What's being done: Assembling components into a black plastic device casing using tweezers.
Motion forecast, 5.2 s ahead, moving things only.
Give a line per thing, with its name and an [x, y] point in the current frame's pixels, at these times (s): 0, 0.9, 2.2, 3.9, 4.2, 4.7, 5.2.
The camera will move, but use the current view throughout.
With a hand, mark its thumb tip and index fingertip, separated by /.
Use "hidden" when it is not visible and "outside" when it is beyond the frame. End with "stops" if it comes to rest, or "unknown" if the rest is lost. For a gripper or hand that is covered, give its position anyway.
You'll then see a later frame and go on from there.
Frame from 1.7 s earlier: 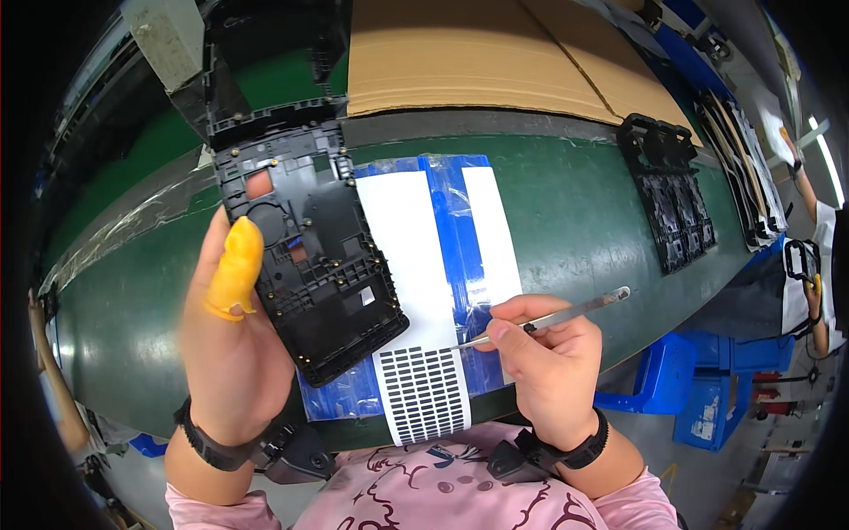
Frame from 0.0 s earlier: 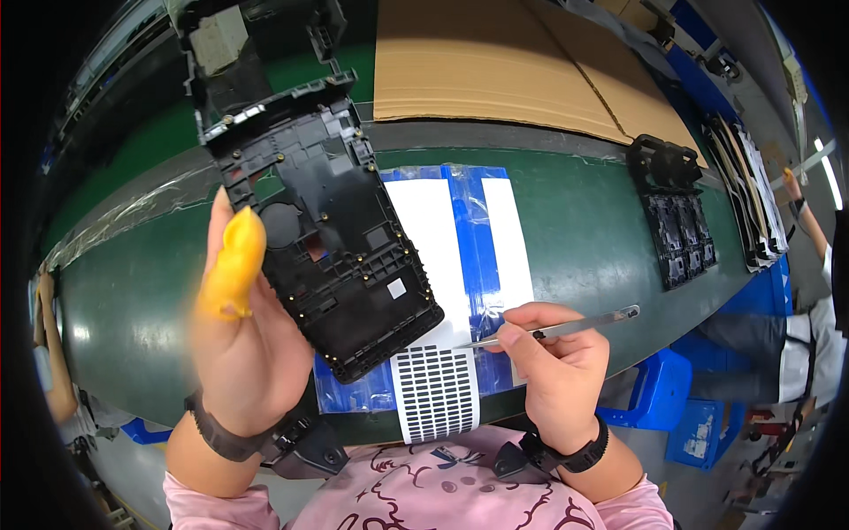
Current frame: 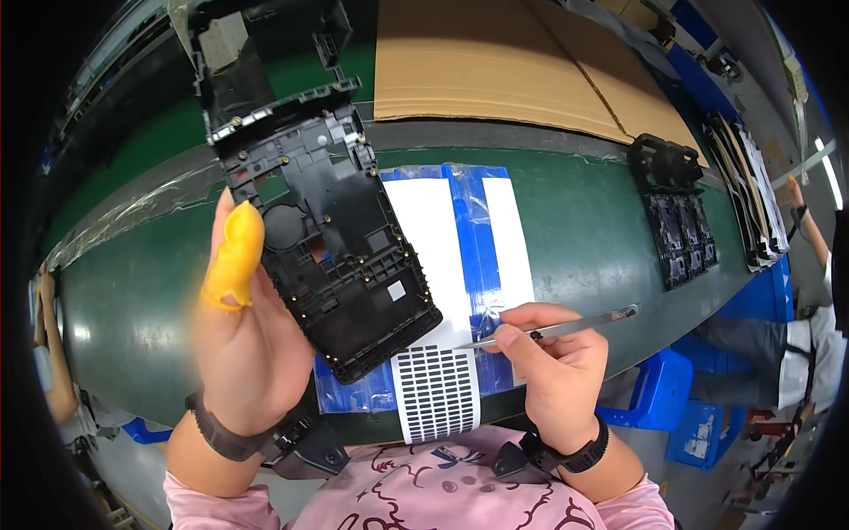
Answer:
metal tweezers: [557, 330] [544, 330] [683, 347] [528, 323] [529, 322] [485, 351] [500, 343]
black plastic device casing: [314, 208] [415, 266] [136, 130] stops
black plastic device casing: [661, 223] [661, 223] [661, 223] [310, 222] [319, 227] [371, 265] [364, 253]
left hand: [217, 236]/[251, 171] [355, 271]/[395, 226] [118, 173]/[131, 167] [274, 239]/[296, 194] [285, 251]/[298, 208] [338, 300]/[345, 242] [363, 374]/[326, 238]
right hand: [509, 335]/[510, 314] [498, 342]/[500, 305] [688, 346]/[685, 334] [475, 323]/[476, 310] [494, 327]/[494, 306] [434, 362]/[432, 329] [460, 350]/[463, 318]

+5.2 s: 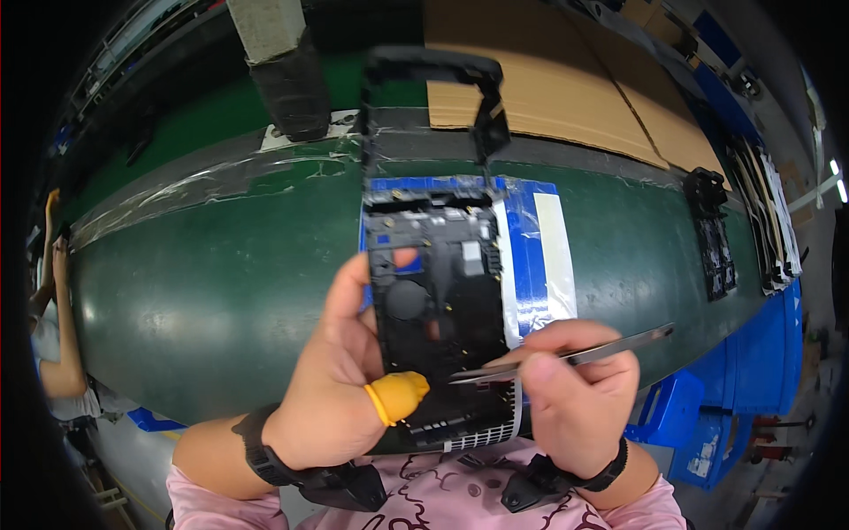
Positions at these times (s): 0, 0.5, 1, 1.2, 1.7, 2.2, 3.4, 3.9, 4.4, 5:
metal tweezers: [568, 359] [592, 339] [582, 316] [616, 352] [561, 355] [556, 347] hidden hidden hidden [671, 353]
black plastic device casing: [438, 265] [359, 226] [419, 271] [443, 289] [442, 297] [449, 295] hidden hidden hidden [384, 285]
left hand: [441, 388]/[397, 247] [274, 241]/[306, 198] unknown
right hand: [531, 364]/[534, 334] [534, 344]/[533, 332] [539, 329]/[541, 311] [559, 358]/[565, 326] [511, 364]/[512, 329] [503, 358]/[505, 324] unknown

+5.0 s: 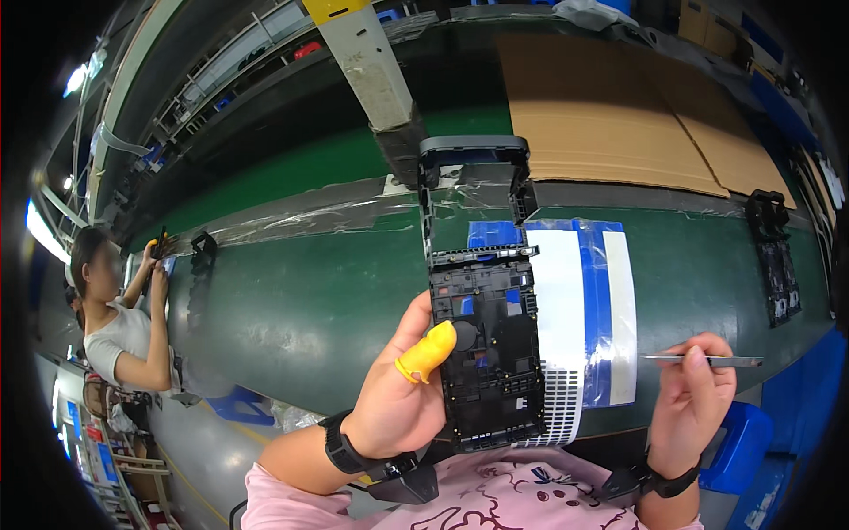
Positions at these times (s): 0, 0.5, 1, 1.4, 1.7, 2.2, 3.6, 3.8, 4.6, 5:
metal tweezers: [706, 360] [772, 397] [776, 423] [832, 307] [793, 274] hidden hidden hidden hidden hidden
black plastic device casing: [484, 307] [388, 314] [341, 223] [319, 176] [305, 142] [305, 142] hidden hidden hidden hidden
black plastic device casing: [772, 265] [772, 265] [772, 265] [772, 265] [773, 268] [310, 282] [310, 254] stops
black plastic device casing: [787, 261] [787, 261] [787, 261] [787, 261] [784, 235] [692, 220] [354, 239] stops
left hand: [444, 315]/[467, 283] [347, 312]/[366, 293] [396, 184]/[406, 181] [781, 270]/[763, 283] [753, 272]/[736, 266] [282, 301]/[287, 305] [432, 400]/[429, 390] [383, 414]/[384, 401] unknown
right hand: [697, 353]/[696, 341] [776, 383]/[773, 375] [776, 407]/[776, 403] [826, 296]/[825, 293] [791, 294]/[804, 280] [713, 360]/[712, 298] [446, 353]/[383, 257] [260, 518]/[286, 476] unknown

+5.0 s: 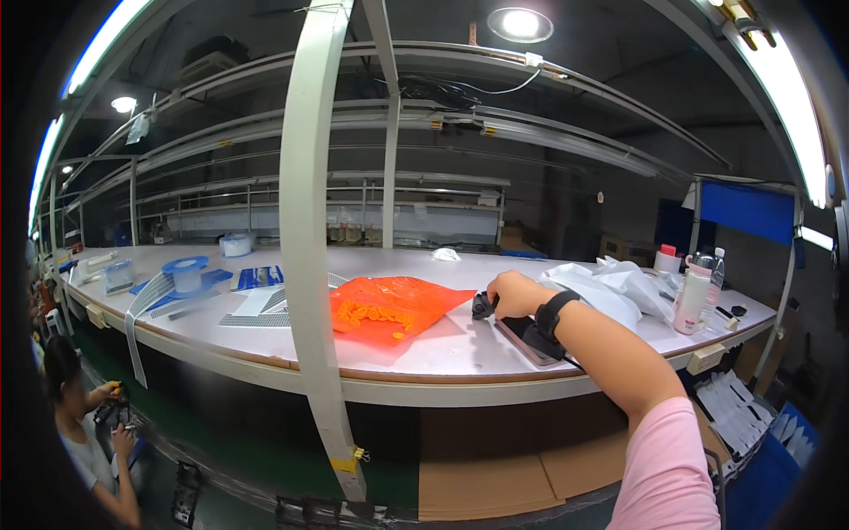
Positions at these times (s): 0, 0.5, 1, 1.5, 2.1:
black oblong plastic case: [484, 306] [530, 407] outside outside [615, 516]
small black plastic piece: hidden [463, 339] [511, 497] outside outside
left hand: outside [446, 394]/[453, 376] [527, 429]/[540, 417] outside outside/[535, 478]
right hand: [502, 316]/[496, 307] [548, 439]/[555, 419] outside outside [632, 509]/[619, 489]

